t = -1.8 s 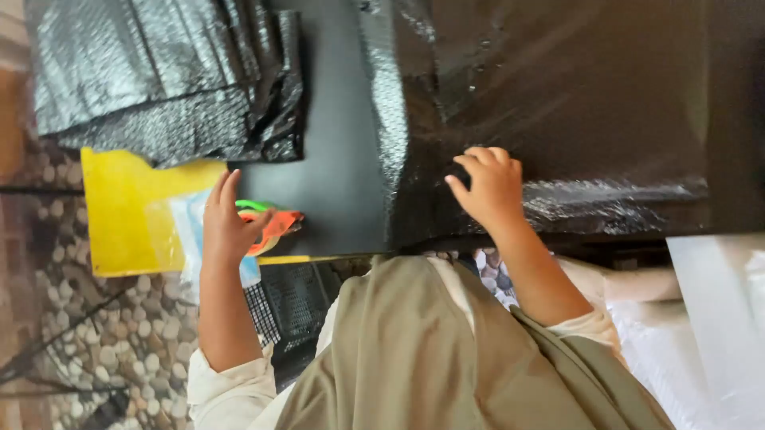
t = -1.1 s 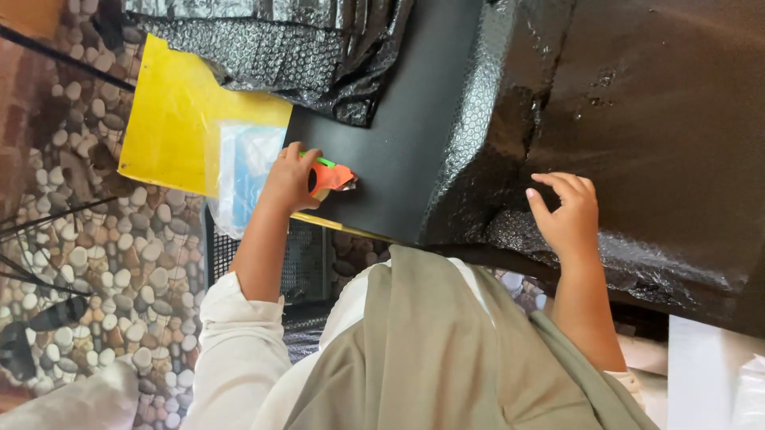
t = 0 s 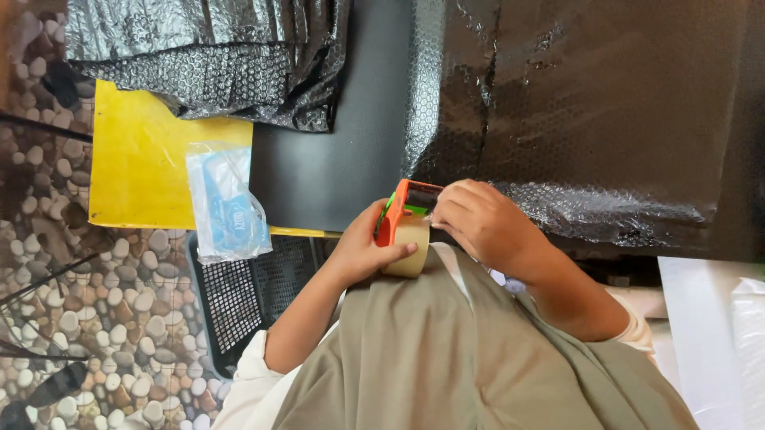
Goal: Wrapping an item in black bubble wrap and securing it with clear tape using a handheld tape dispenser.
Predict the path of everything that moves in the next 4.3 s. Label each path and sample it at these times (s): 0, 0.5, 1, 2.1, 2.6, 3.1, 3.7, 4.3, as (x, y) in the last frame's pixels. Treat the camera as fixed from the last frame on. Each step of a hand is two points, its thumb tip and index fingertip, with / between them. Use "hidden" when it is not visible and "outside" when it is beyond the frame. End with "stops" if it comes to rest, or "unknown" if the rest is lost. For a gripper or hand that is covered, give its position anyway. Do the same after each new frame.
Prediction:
orange and green tape dispenser: (404, 232) (424, 217) (422, 221) (396, 222) (294, 195) (318, 171) (311, 182) (311, 182)
black bubble wrap package: (574, 119) (574, 119) (574, 119) (574, 119) (574, 119) (574, 119) (590, 85) (583, 87)
strip of clear tape: hidden hidden (464, 215) (433, 183) (407, 206) (598, 22) (614, 35) (520, 44)
left hand: (415, 250)/(400, 203) (436, 260)/(423, 241) (422, 258)/(410, 246) (393, 280)/(390, 253) (314, 249)/(299, 209) (347, 182)/(313, 156) (481, 161)/(505, 90) (490, 84)/(485, 82)
right hand: (433, 221)/(443, 220) (444, 211)/(460, 208) (473, 209)/(484, 208) (426, 176)/(425, 183) (419, 199)/(429, 203) (538, 118)/(627, 35) (537, 91)/(629, 45) (488, 96)/(530, 52)

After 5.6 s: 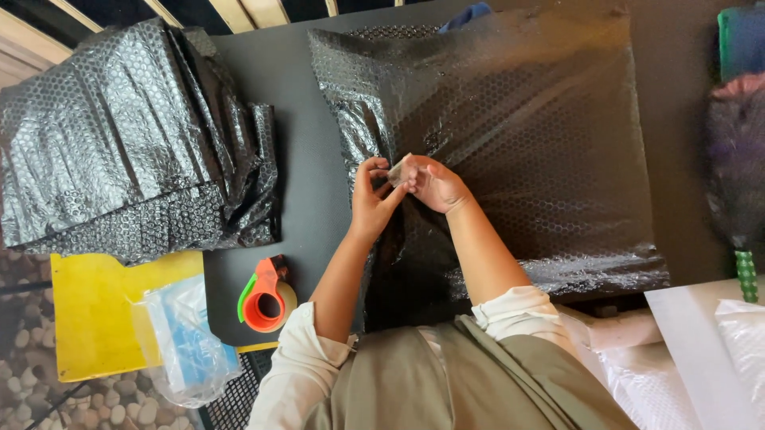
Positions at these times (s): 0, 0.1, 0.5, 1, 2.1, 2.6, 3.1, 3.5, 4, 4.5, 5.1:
strip of clear tape: (399, 173) (397, 172) (395, 170) (399, 174) (404, 192) (402, 185) (396, 184) (399, 180) (407, 187) (402, 182) (392, 171)
left hand: (407, 185)/(384, 160) (409, 185)/(388, 165) (390, 181)/(380, 165) (394, 178)/(397, 179) (393, 182)/(395, 191) (388, 180)/(392, 188) (383, 189)/(378, 194) (372, 190)/(379, 191) (407, 204)/(380, 175) (393, 187)/(390, 185) (408, 195)/(380, 183)
right hand: (427, 164)/(408, 159) (426, 164)/(407, 158) (425, 165)/(403, 157) (413, 169)/(404, 162) (408, 196)/(412, 190) (413, 199)/(419, 193) (410, 190)/(424, 182) (412, 180)/(425, 175) (421, 181)/(432, 173) (412, 179)/(423, 173) (402, 185)/(405, 160)

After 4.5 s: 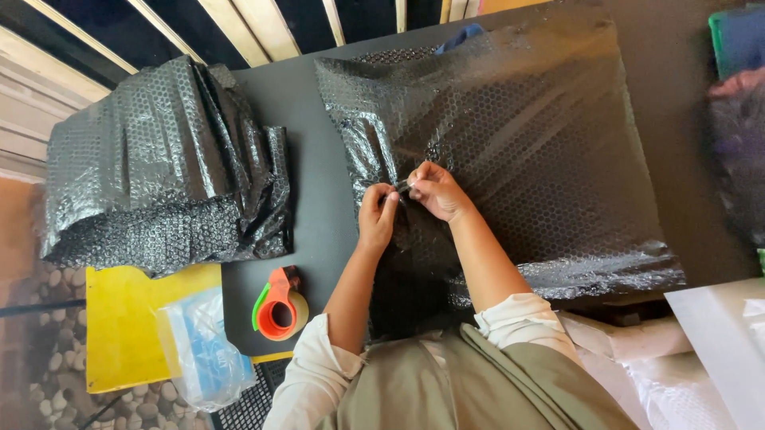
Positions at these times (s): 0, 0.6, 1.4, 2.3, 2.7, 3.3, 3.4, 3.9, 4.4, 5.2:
strip of clear tape: (403, 188) (392, 178) (388, 175) (392, 178) (392, 179) (393, 180) (393, 179) (393, 174) (393, 174) (388, 178)
left hand: (394, 192)/(391, 191) (409, 200)/(382, 190) (405, 199)/(383, 187) (398, 197)/(384, 188) (399, 197)/(386, 190) (399, 198)/(385, 188) (399, 197)/(385, 189) (388, 171)/(384, 185) (382, 171)/(382, 183) (386, 181)/(377, 180)
right hand: (412, 184)/(422, 178) (403, 190)/(404, 167) (417, 187)/(400, 161) (406, 176)/(410, 172) (403, 179)/(408, 173) (402, 182)/(403, 180) (402, 181)/(399, 177) (400, 183)/(397, 173) (398, 186)/(395, 171) (399, 189)/(391, 172)

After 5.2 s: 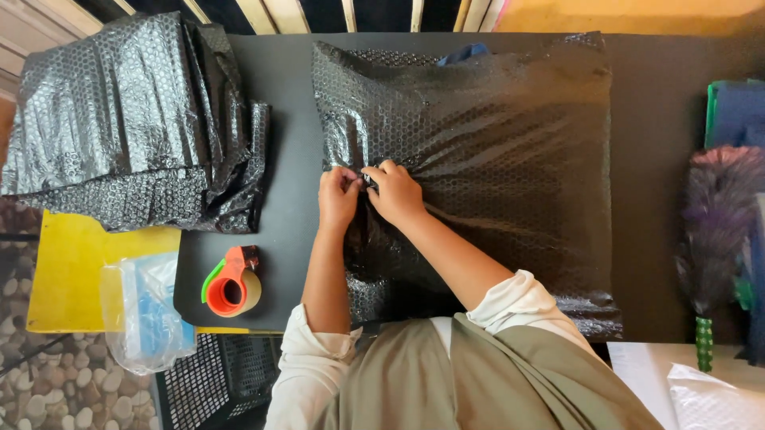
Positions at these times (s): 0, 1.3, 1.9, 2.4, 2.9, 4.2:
orange and green tape dispenser: (232, 285) (232, 285) (264, 294) (348, 375) (373, 382) (233, 289)
left hand: (361, 182)/(351, 178) (250, 324)/(203, 277) (270, 347)/(242, 266) outside/(336, 321) outside/(349, 347) (261, 311)/(222, 294)
right hand: (370, 192)/(366, 174) (415, 260)/(413, 252) (400, 305)/(401, 286) (390, 367)/(397, 333) (393, 374)/(396, 333) (456, 303)/(455, 288)

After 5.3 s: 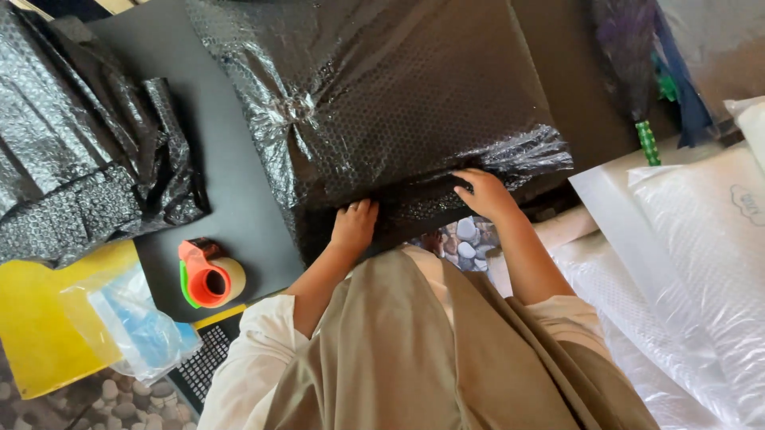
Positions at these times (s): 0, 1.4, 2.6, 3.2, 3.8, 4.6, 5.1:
orange and green tape dispenser: (210, 276) (210, 276) (210, 276) (212, 275) (316, 267) (360, 239) (360, 247)
black bubble wrap package: (394, 102) (390, 95) (397, 86) (406, 99) stops
left hand: (374, 221)/(376, 204) (364, 215)/(360, 202) (344, 213)/(336, 210) (249, 281)/(175, 283) (353, 304)/(281, 253) (373, 269)/(361, 267) (367, 273)/(359, 276)
right hand: (459, 188)/(453, 175) (477, 177)/(475, 177) (484, 175)/(481, 170) (398, 226)/(383, 208) (319, 234)/(302, 213) (374, 198)/(381, 197) (372, 222)/(382, 217)

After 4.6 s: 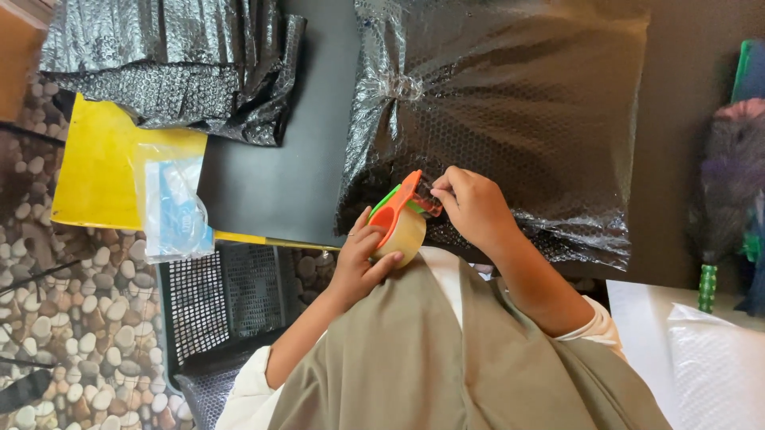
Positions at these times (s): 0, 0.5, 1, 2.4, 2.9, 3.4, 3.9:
orange and green tape dispenser: (402, 222) (398, 229) (391, 234) (291, 266) (225, 259) (166, 242) (135, 214)
strip of clear tape: hidden (424, 211) (468, 213) (325, 214) (326, 235) (237, 225) (203, 258)
left hand: (401, 253)/(390, 248) (393, 254)/(384, 254) (387, 266)/(365, 262) (274, 291)/(285, 294) (207, 293)/(224, 292) (132, 250)/(150, 234) (106, 224)/(121, 213)
right hand: (436, 191)/(443, 192) (426, 209)/(437, 209) (505, 184)/(525, 189) (317, 197)/(325, 199) (327, 223)/(334, 223) (252, 216)/(249, 211) (205, 257)/(207, 253)

